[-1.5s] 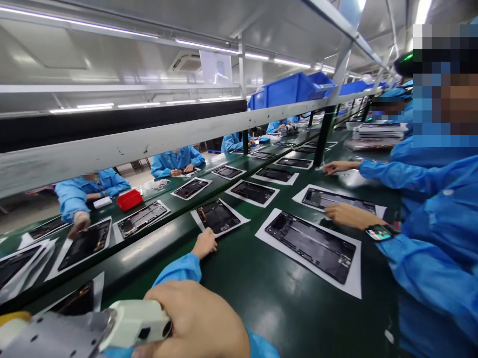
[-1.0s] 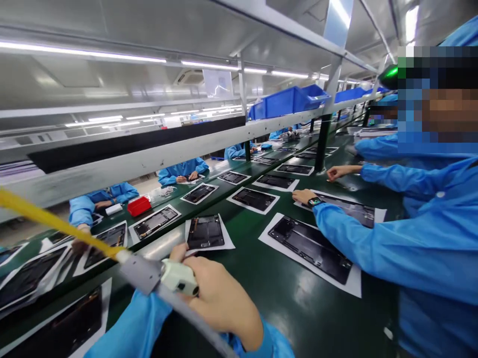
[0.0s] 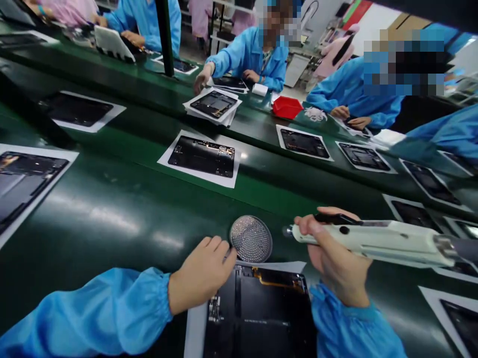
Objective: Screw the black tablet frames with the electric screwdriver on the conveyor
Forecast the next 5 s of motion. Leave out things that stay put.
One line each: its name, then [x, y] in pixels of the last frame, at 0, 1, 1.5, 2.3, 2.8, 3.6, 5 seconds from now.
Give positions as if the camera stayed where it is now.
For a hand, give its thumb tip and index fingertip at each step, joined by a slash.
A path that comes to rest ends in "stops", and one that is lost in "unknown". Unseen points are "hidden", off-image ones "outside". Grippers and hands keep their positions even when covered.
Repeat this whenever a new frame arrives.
white electric screwdriver: [373, 240] [310, 214] [309, 215] [337, 288] [336, 290] [321, 286] [312, 217]
black tablet frame on white sheet: [260, 314] [246, 307] stops
left hand: [221, 265]/[233, 256] [236, 273]/[235, 272] [237, 271]/[235, 272] [246, 279]/[243, 284] [254, 281]/[248, 281] [254, 291]/[245, 291] [256, 292]/[253, 286]
right hand: [310, 223]/[323, 211] [273, 211]/[277, 205] [271, 211]/[276, 206] [289, 271]/[293, 257] [280, 273]/[284, 261] [273, 272]/[275, 260] [274, 211]/[281, 206]

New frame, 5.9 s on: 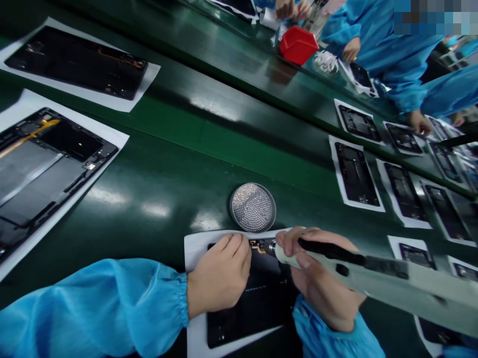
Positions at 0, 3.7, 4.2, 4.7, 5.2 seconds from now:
white electric screwdriver: [377, 278] [457, 227] outside outside [360, 178]
black tablet frame on white sheet: [356, 174] [336, 155] [336, 156] [269, 288] [259, 275]
left hand: [251, 272]/[252, 245] [306, 176]/[300, 172] [310, 155]/[303, 145] [211, 257]/[221, 257] [228, 252]/[230, 251]
right hand: [296, 251]/[307, 237] [430, 219]/[421, 201] unknown

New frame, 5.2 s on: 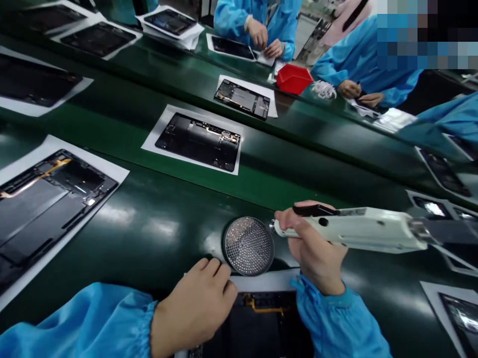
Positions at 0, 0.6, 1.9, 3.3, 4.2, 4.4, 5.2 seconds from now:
white electric screwdriver: [355, 228] [337, 224] outside outside [331, 225] stops
left hand: [221, 295]/[223, 294] [223, 292]/[222, 298] [250, 298]/[243, 295] [249, 319]/[246, 302] [253, 323]/[251, 299] stops
right hand: [291, 216]/[300, 207] [284, 216]/[294, 208] [291, 315]/[299, 303] [280, 314]/[285, 305] [279, 215]/[291, 207] stops

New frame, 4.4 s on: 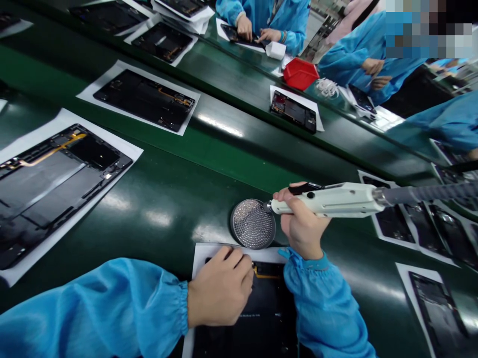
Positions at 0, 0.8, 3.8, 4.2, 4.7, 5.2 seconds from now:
white electric screwdriver: [330, 201] [328, 201] hidden [398, 236] [397, 239] [396, 241]
black tablet frame on white sheet: [248, 315] [248, 315] [222, 148] [229, 132] [184, 116] [184, 116]
left hand: [255, 290]/[252, 270] [252, 290]/[252, 268] [266, 113]/[260, 113] [300, 170]/[296, 160] unknown

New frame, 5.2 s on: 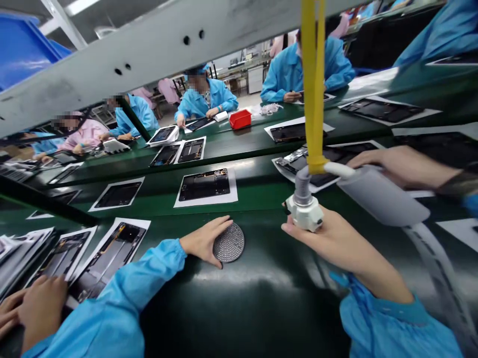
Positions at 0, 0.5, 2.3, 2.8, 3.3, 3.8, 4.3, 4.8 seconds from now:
white electric screwdriver: [301, 211] [304, 213] hidden hidden [306, 207] [266, 226] [235, 230] [232, 231]
black tablet frame on white sheet: [305, 165] [305, 165] hidden [256, 283] [260, 339] [246, 331] stops
round screw tray: [228, 242] [239, 241] hidden [225, 234] stops
left hand: [220, 272]/[231, 221] [244, 264]/[237, 217] unknown

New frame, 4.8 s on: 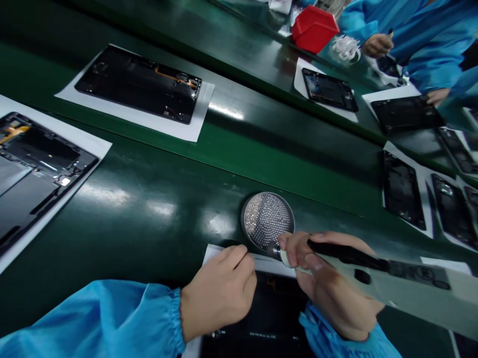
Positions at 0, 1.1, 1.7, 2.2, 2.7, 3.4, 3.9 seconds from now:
white electric screwdriver: [385, 281] outside outside outside outside [405, 287] [401, 287]
left hand: [254, 275]/[252, 270] [259, 275]/[254, 276] [259, 291]/[253, 286] [260, 296]/[254, 289] [262, 299]/[262, 282] stops
right hand: [302, 252]/[319, 240] [328, 306]/[348, 300] [315, 307]/[334, 300] [309, 309]/[325, 301] [333, 311]/[355, 302] [304, 252]/[316, 241] [305, 253]/[318, 239]

